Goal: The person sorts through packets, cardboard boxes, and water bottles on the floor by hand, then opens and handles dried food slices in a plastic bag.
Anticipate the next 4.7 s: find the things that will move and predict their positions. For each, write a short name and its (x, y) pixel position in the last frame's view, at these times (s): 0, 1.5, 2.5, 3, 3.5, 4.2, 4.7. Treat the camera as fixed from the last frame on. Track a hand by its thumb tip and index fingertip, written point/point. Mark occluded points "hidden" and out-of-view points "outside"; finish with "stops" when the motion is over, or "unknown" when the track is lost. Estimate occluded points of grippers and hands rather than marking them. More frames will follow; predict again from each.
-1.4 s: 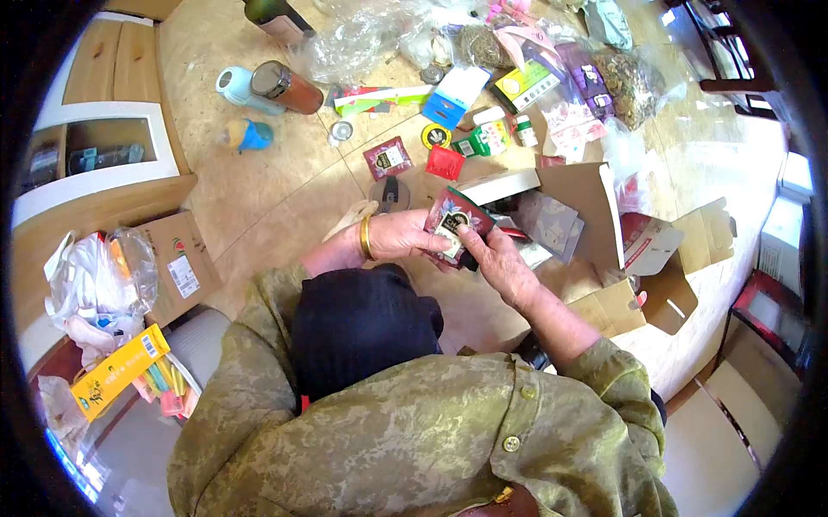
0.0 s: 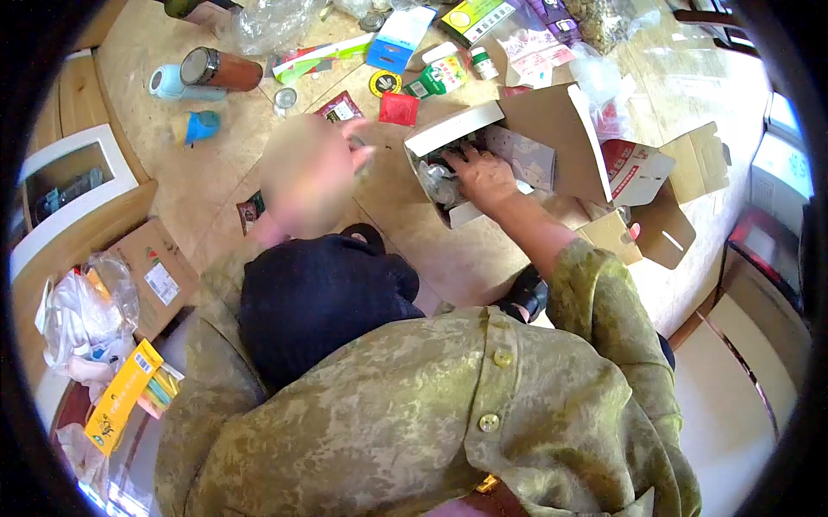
dark green tea packet: hidden (322, 109) (252, 221) hidden hidden hidden (263, 217)
clear plastic bag: (440, 181) (404, 167) (460, 224) (524, 212) (546, 214) (520, 213) (316, 56)
folded illustrated paper leaflet: (523, 158) (523, 158) (523, 158) (523, 158) (523, 158) (522, 145) (522, 137)
left hand: (368, 151)/(370, 122) (306, 129)/(295, 90) (234, 221)/(226, 210) (403, 124)/(418, 113) (498, 167)/(514, 109) (526, 135)/(538, 121) (252, 23)/outside
right hand: (466, 172)/(459, 160) (459, 159)/(424, 143) (518, 208)/(482, 199) (569, 221)/(557, 221) (580, 216)/(586, 219) (550, 103)/(551, 87) (520, 165)/(508, 149)

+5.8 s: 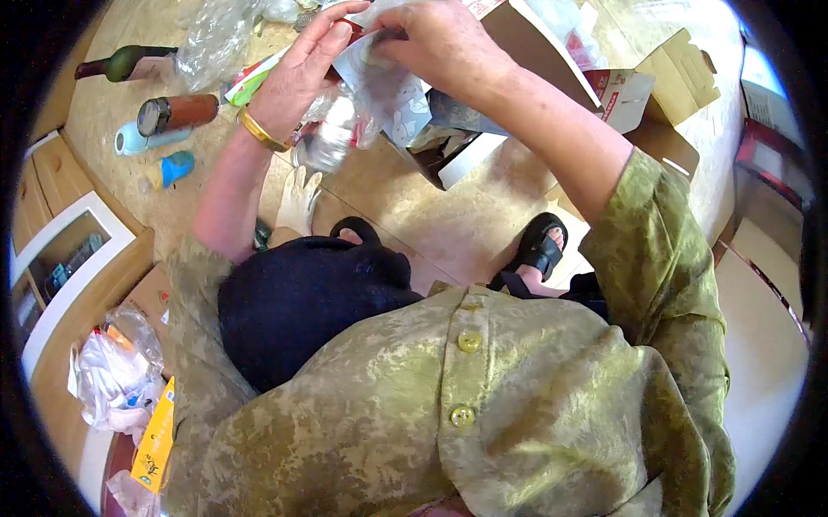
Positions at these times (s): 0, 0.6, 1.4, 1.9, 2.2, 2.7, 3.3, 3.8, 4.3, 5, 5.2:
maroon CHALI tea packet: hidden hidden (427, 120) (384, 60) (356, 64) (354, 76) (343, 91) (274, 117) (208, 269) (239, 250) (239, 250)
clear plastic bag: (330, 129) (267, 134) (246, 128) (277, 144) (281, 149) (293, 156) (292, 154) (253, 184) (213, 306) (154, 162) (179, 125)
folded illustrated paper leaflet: (382, 84) (268, 84) (236, 89) (269, 96) (277, 100) (270, 90) (273, 78) (271, 134) (211, 281) (185, 194) (221, 167)
gray-blue illustrated card: (459, 114) (459, 114) (459, 114) (459, 114) (459, 114) (459, 114) (459, 114) (459, 114) (440, 107) (425, 120) (419, 125)
left hand: (357, 43)/(361, 10) (224, 90)/(218, 63) (195, 113)/(183, 95) (230, 110)/(216, 89) (243, 105)/(230, 78) (263, 99)/(260, 70) (275, 98)/(274, 69) (236, 129)/(226, 96) (192, 286)/(185, 280) (151, 206)/(142, 197) (188, 178)/(179, 163)
right hand: (390, 49)/(381, 26) (424, 116)/(430, 101) (441, 121)/(426, 115) (391, 81)/(371, 68) (361, 91)/(359, 84) (342, 114)/(342, 111) (335, 128)/(334, 123) (371, 133)/(367, 127) (510, 113)/(494, 82) (472, 125)/(455, 107) (460, 148)/(463, 130)

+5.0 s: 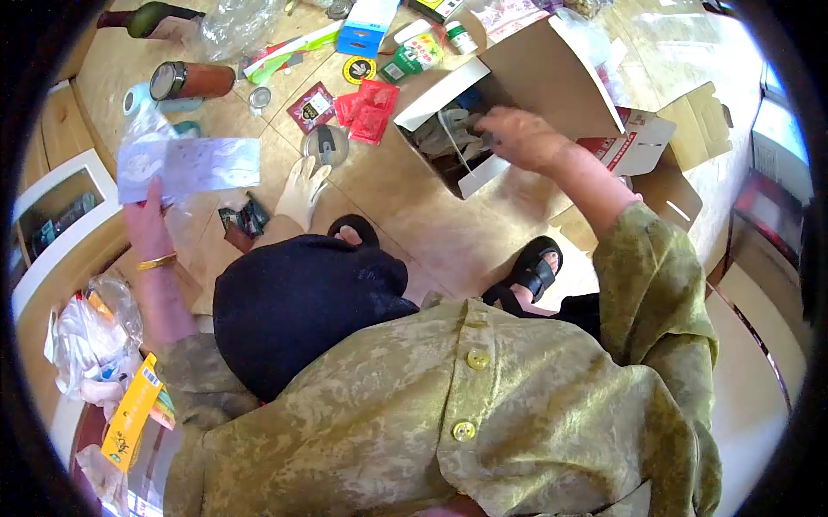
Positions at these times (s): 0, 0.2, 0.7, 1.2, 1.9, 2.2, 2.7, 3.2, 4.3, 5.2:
open cardboard box with white flaps: (489, 114) (489, 114) (499, 137) (491, 122) (495, 118) (495, 118) (495, 118) (481, 119) (471, 111) (471, 112)
dark green tea packet: (255, 213) (255, 213) (255, 213) (255, 213) (255, 213) (255, 213) (255, 213) (255, 213) (255, 213) (272, 216)
dark green tea packet: (234, 220) (234, 220) (234, 220) (234, 220) (234, 220) (234, 220) (234, 220) (234, 220) (234, 220) (265, 228)
maroon CHALI tea packet: (238, 238) (238, 238) (238, 238) (238, 238) (238, 238) (238, 238) hidden hidden hidden (288, 240)
clear plastic bag: (162, 129) (196, 95) (235, 82) (235, 80) (220, 58) (214, 35) (451, 67) (416, 94) (407, 95) (407, 95)
folded illustrated paper leaflet: (189, 168) (232, 145) (265, 136) (267, 136) (255, 118) (257, 97) (494, 132) hidden hidden hidden
gray-blue illustrated card: (455, 134) (448, 138) (420, 109) (420, 109) (420, 109) (420, 109) hidden hidden hidden hidden
left hand: (153, 176)/(144, 164) (197, 153)/(189, 135) (229, 136)/(221, 116) (230, 136)/(222, 113) (210, 123)/(201, 101) (198, 105)/(188, 79) (472, 119)/(499, 95) (453, 122)/(450, 109) (245, 240)/(235, 197) (265, 248)/(256, 213)
right hand: (494, 144)/(479, 124) (477, 165)/(482, 146) (494, 149)/(488, 144) (480, 139)/(466, 130) (508, 141)/(498, 131) (486, 163)/(478, 159) (563, 204)/(553, 184) (569, 164)/(578, 149) (603, 123)/(609, 108) (602, 113)/(606, 103)

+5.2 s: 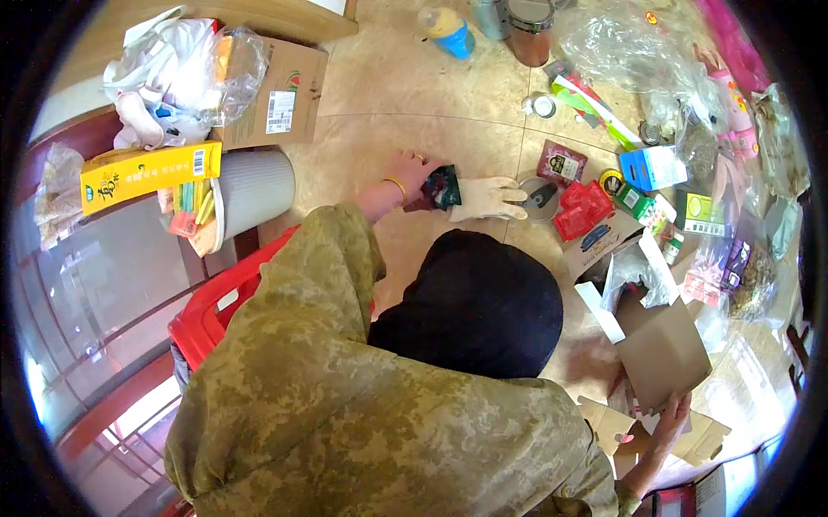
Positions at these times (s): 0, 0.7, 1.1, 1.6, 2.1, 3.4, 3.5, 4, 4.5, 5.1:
open cardboard box with white flaps: (631, 304) (634, 303) (639, 309) (644, 297) (643, 288) (640, 298) (638, 300) (635, 314) (632, 341) (628, 350)
dark green tea packet: (446, 184) (434, 208) (375, 184) (151, 209) hidden hidden hidden hidden hidden hidden
dark green tea packet: (439, 190) (424, 217) (364, 195) (144, 232) hidden hidden hidden hidden hidden hidden
maroon CHALI tea packet: (420, 198) (432, 238) (382, 218) (178, 230) (168, 345) (184, 221) (195, 212) (196, 224) stops
left hand: (415, 196)/(439, 165) (428, 230)/(417, 211) (377, 210)/(372, 201) (166, 238)/(159, 222) (162, 352)/(164, 349) (191, 217)/(184, 227) (202, 210)/(184, 218) (214, 221)/(185, 237) (389, 211)/(367, 172) (539, 230)/(561, 191)
right hand: (676, 393)/(682, 385) (681, 390)/(689, 378) (677, 390)/(687, 376) (683, 378)/(693, 360) (686, 365)/(695, 347) (680, 377)/(691, 359) (674, 381)/(686, 364) (664, 396)/(678, 377) (659, 415)/(670, 396) (638, 430)/(649, 415)

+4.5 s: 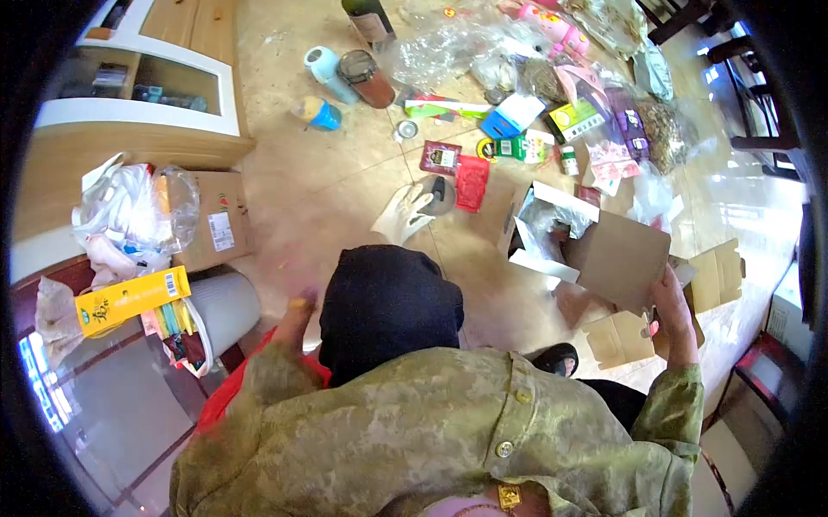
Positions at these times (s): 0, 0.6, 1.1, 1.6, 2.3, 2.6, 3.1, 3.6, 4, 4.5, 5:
maroon tea packet: (440, 158) (440, 158) (437, 159) (386, 167) (201, 289) (162, 365) hidden hidden hidden hidden hidden
bright red sachet: (471, 169) (471, 169) (471, 169) (471, 169) (471, 169) (471, 169) (471, 169) (471, 169) (480, 172) (469, 162) (555, 215)
bright red sachet strip: (471, 191) (471, 191) (471, 191) (471, 191) (471, 191) (471, 191) (471, 191) (471, 191) (471, 191) (477, 168) (559, 221)
left hand: (329, 261)/(300, 239) (451, 218)/(450, 179) (443, 165)/(438, 151) (383, 159)/(384, 158) (193, 294)/(183, 292) (159, 366)/(150, 374) (164, 342)/(161, 344) (367, 229)/(370, 215) (483, 190)/(477, 155) (464, 168)/(465, 157) (535, 202)/(552, 203)
right hand: (651, 276)/(649, 257) (642, 301)/(643, 285) (646, 299)/(647, 280) (647, 288)/(646, 269) (648, 273)/(642, 260) (652, 261)/(650, 250) (640, 268)/(638, 251) (649, 281)/(643, 265) (647, 289)/(643, 281) (649, 287)/(644, 272) (628, 279)/(623, 263)

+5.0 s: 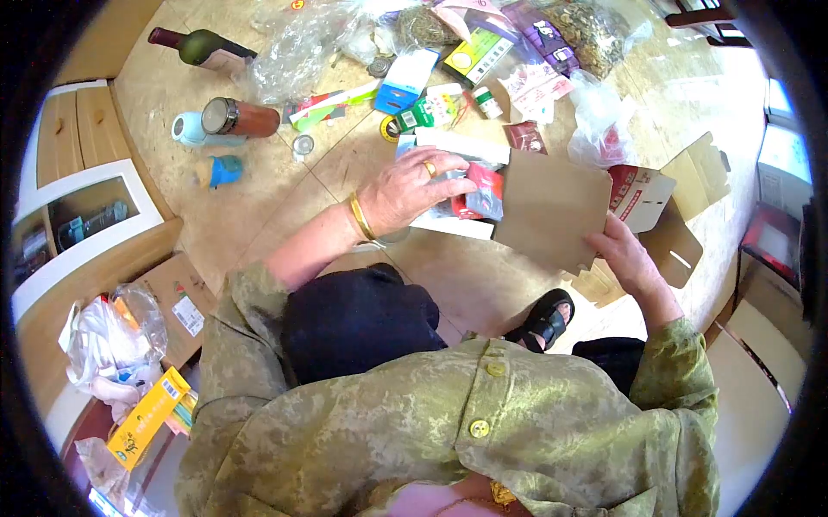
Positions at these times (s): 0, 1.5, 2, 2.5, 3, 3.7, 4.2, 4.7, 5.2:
open cardboard box with white flaps: (502, 200) (509, 210) (508, 201) (509, 221) (499, 219) (498, 218) (500, 222) (499, 227) (495, 218)
white rubber glove: hidden (445, 238) (467, 184) (460, 224) (460, 224) (460, 224) hidden hidden hidden
round transparent lid: hidden (452, 162) (484, 183) hidden hidden hidden hidden hidden hidden
small blue and white carton: (405, 81) (405, 81) (405, 81) (405, 81) (405, 81) (378, 101) (427, 234) (430, 181) (466, 203)
green and white package: (428, 114) (428, 114) (428, 114) (428, 114) (428, 114) (374, 69) hidden hidden hidden
left hand: (441, 188)/(461, 183) (428, 180)/(469, 148) (464, 205)/(485, 185) (485, 189)/(487, 181) (433, 117)/(414, 70) (373, 110)/(354, 87) (441, 223)/(466, 217) (485, 215)/(491, 200) (404, 121)/(419, 115)
right hand: (589, 232)/(580, 211) (590, 237)/(582, 214) (588, 236)/(579, 214) (601, 247)/(596, 227) (594, 253)/(589, 240) (591, 249)/(585, 227) (587, 255)/(579, 229) (584, 248)/(577, 224) (587, 245)/(583, 228)

